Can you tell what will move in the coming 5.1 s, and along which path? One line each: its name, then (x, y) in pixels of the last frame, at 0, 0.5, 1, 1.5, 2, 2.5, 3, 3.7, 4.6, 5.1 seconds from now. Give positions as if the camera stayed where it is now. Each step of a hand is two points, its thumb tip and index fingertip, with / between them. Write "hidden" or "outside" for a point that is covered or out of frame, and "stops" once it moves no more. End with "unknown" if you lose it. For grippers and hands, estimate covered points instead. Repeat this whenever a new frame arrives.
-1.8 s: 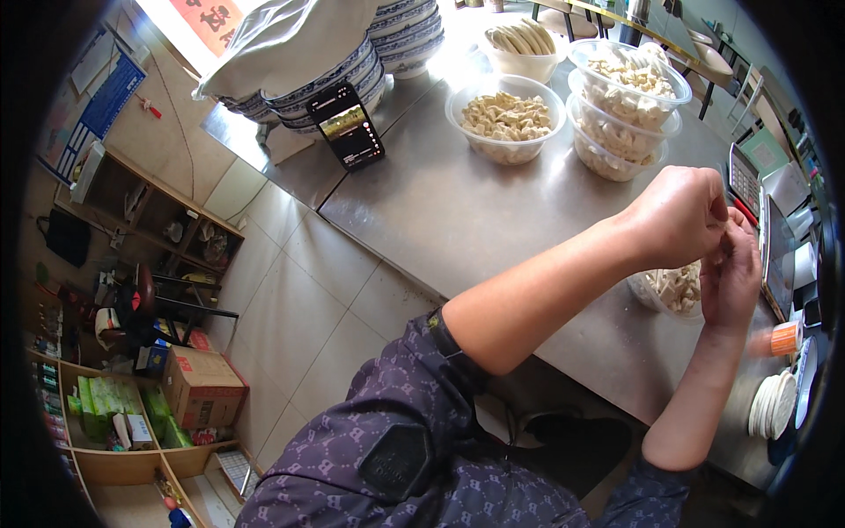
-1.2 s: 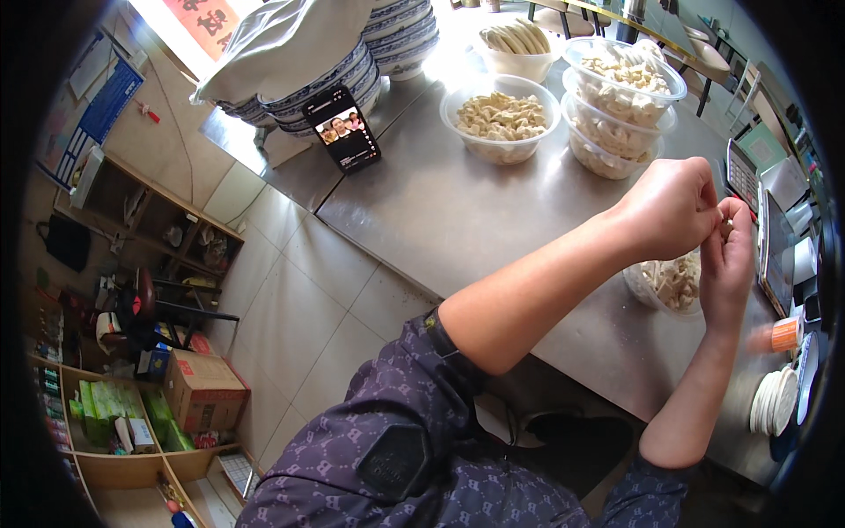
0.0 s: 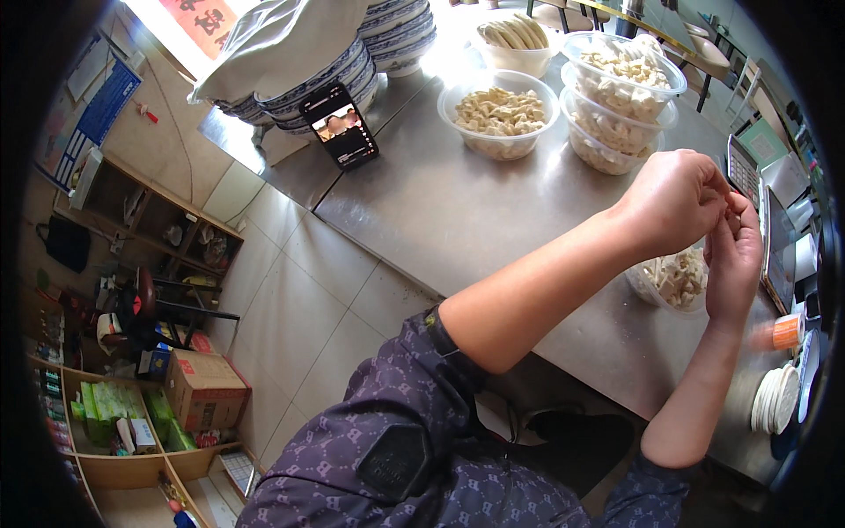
small piece of flatbread: hidden (720, 208) (721, 230) (725, 231) (726, 221) (727, 208) (724, 234) hidden hidden hidden
left hand: (719, 210)/(711, 196) (715, 199)/(707, 191) (705, 221)/(695, 209) (705, 218)/(696, 205) (710, 210)/(700, 197) (709, 199)/(708, 192) (711, 228)/(695, 213) (679, 228)/(674, 201) (580, 255)/(581, 216) (541, 270)/(538, 257)
right hand: (719, 203)/(715, 195) (724, 207)/(719, 194) (700, 211)/(712, 217) (704, 208)/(706, 203) (711, 204)/(708, 201) (726, 207)/(723, 191) (708, 232)/(708, 220) (722, 206)/(715, 184) (714, 234)/(717, 224) (727, 259)/(730, 260)

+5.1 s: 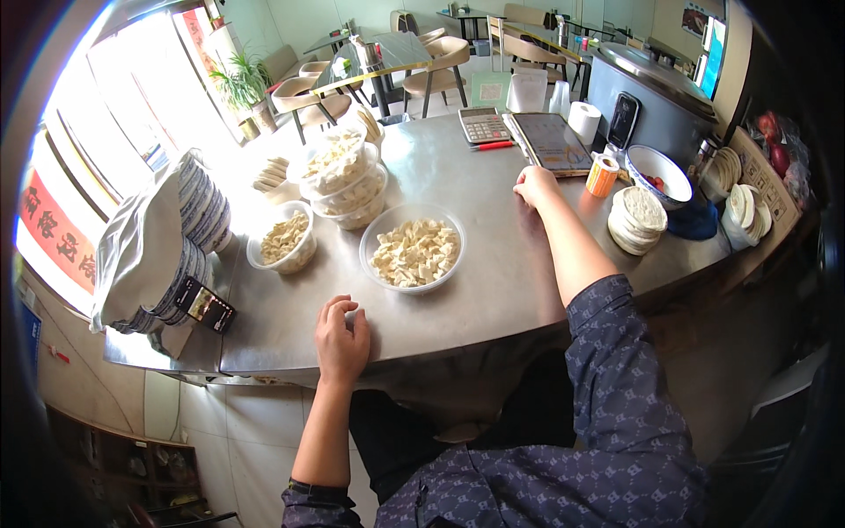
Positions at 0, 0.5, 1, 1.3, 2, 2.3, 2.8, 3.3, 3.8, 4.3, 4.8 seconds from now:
clear plastic bowl of torn bread: (413, 249) (413, 249) (413, 249) (413, 249) (413, 249) (428, 257) (386, 275) (241, 216) (268, 224) stops
left hand: (360, 312)/(353, 307) (358, 312)/(355, 308) (360, 314)/(357, 310) (356, 314)/(355, 310) (345, 253)/(351, 257) (379, 256)/(379, 254) (352, 289)/(360, 281) (228, 243)/(233, 243) (249, 243)/(257, 255) (293, 291)/(292, 290) (326, 303)/(323, 302)
right hand: (515, 191)/(519, 188) (482, 181)/(476, 179) (456, 319)/(409, 377) unknown

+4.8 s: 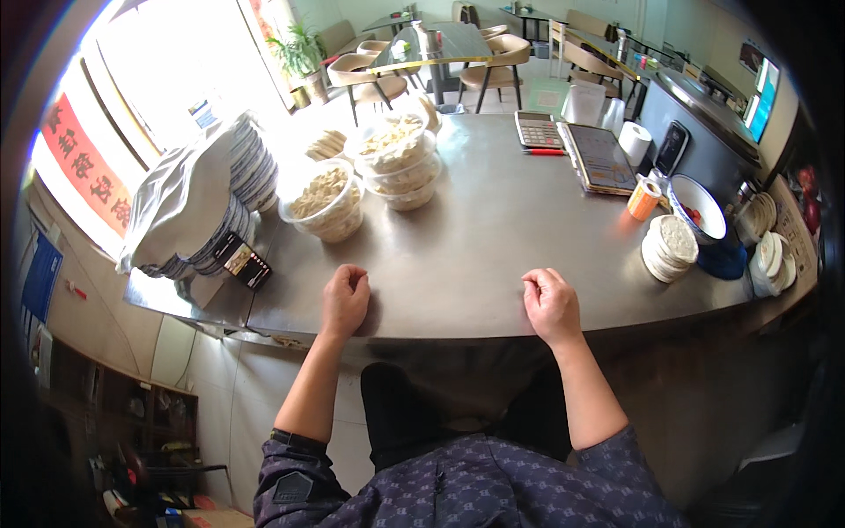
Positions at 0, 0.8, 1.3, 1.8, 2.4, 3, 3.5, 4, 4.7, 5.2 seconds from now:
clear plastic bowl of torn bread: (318, 193) (318, 193) (318, 193) (318, 191) (454, 217) (502, 154) stops
clear plastic bowl of torn bread: (334, 223) (334, 223) (334, 223) (334, 223) (461, 257) (502, 186) stops
clear plastic bowl: (329, 154) (329, 154) (329, 154) (329, 154) (329, 154) (329, 154) (336, 158) (320, 226) (530, 245) (530, 245)
stack of round flatbreads: (326, 144) (326, 144) (326, 144) (326, 144) (326, 144) (326, 144) (329, 146) (309, 213) (510, 235) (528, 226)
left hand: (364, 276)/(361, 275) (366, 279)/(363, 277) (316, 250)/(313, 247) (303, 219)/(310, 218) (415, 237)/(424, 240) (346, 188)/(347, 186) (330, 156)/(328, 164) (292, 236)/(297, 231) (488, 294)/(468, 258) (514, 290)/(510, 249)
right hand: (531, 281)/(529, 280) (531, 282)/(529, 281) (531, 282)/(529, 280) (533, 280)/(531, 278) (533, 280)/(532, 278) (535, 285)/(533, 283) (540, 285)/(538, 283) (533, 286)/(533, 283) (489, 256)/(527, 200) (520, 248)/(527, 202)

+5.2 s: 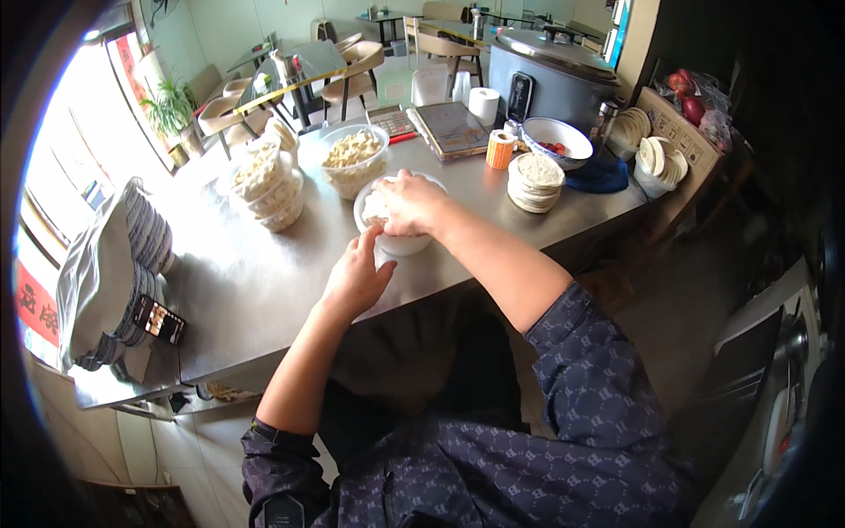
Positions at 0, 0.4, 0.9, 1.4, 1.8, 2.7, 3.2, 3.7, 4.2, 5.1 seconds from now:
stack of round flatbreads: (385, 205) (460, 122) (547, 154) (495, 126) (459, 160) (466, 170) stops
pair of round flatbreads: hidden hidden hidden hidden hidden (497, 162) (498, 153) (346, 195) (373, 190) (314, 212)
single round flatbread: hidden hidden hidden hidden hidden (456, 191) (456, 191) (456, 191) (444, 189) (350, 191)
left hand: (392, 266)/(377, 231) (385, 260)/(366, 231) (372, 265)/(357, 232) (367, 267)/(346, 223) (368, 279)/(350, 238) (359, 268)/(339, 234) (358, 261)/(338, 229) (330, 172)/(364, 172) (365, 189)/(360, 185) (316, 204)/(303, 183)
right hand: (387, 228)/(383, 186) (481, 112)/(467, 107) (564, 139)/(549, 140) (497, 129)/(512, 101) (455, 172)/(468, 152) (475, 163)/(484, 162) (493, 152)/(495, 141) (378, 205)/(360, 190) (444, 204)/(453, 195) (371, 158)/(358, 165)

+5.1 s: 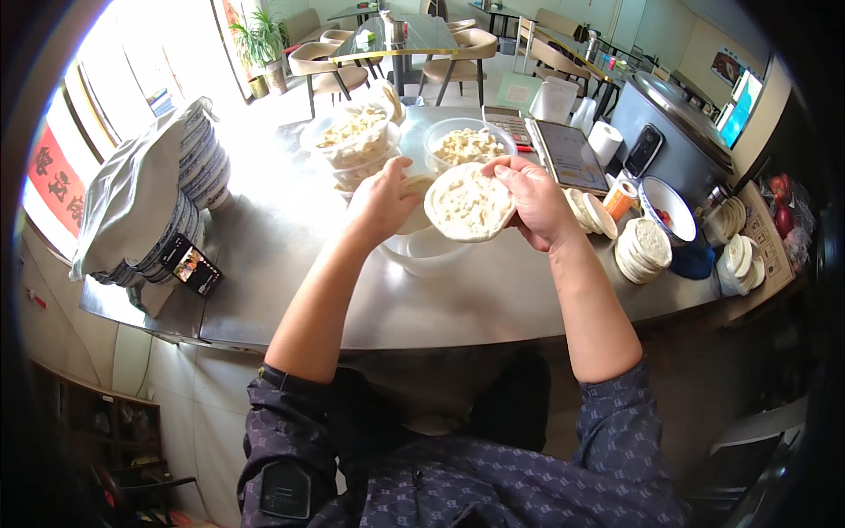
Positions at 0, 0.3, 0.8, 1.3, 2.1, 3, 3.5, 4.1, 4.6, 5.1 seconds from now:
pair of round flatbreads: (411, 203) (405, 190) (423, 204) (431, 214) hidden (423, 227) (430, 227) stops
single round flatbread: (470, 202) (433, 208) (424, 208) (434, 217) hidden (418, 230) (426, 230) stops
left hand: (416, 195)/(406, 166) (415, 187)/(408, 172) (415, 185)/(406, 174) (430, 198)/(413, 198) (461, 182)/(437, 176) (433, 148)/(423, 170) (447, 182)/(432, 193) (442, 183)/(432, 182) (443, 183)/(438, 178) (438, 185)/(428, 178)
right hand: (502, 171)/(483, 172) (462, 191)/(445, 186) (445, 191)/(437, 183) (425, 170)/(431, 190) (481, 162)/(474, 149) (489, 150)/(480, 165) (461, 172)/(453, 170) (447, 187)/(450, 177) (456, 173)/(447, 164) (455, 172)/(453, 168)

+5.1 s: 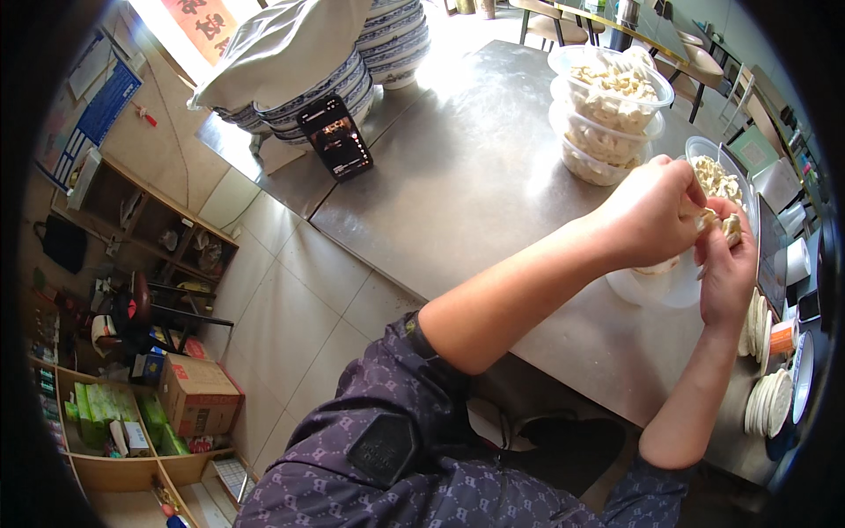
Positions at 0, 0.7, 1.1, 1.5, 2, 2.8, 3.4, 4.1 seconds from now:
left hand: (695, 218)/(686, 202) (706, 220)/(696, 194) (699, 212)/(694, 198) (695, 211)/(687, 198) (700, 214)/(690, 208) (710, 221)/(706, 203) (705, 220)/(690, 193) (703, 213)/(692, 199)
right hand: (710, 213)/(708, 207) (724, 214)/(721, 200) (711, 219)/(709, 197) (705, 216)/(699, 194) (718, 217)/(720, 195) (728, 212)/(714, 188) (719, 214)/(707, 195) (710, 214)/(704, 199)

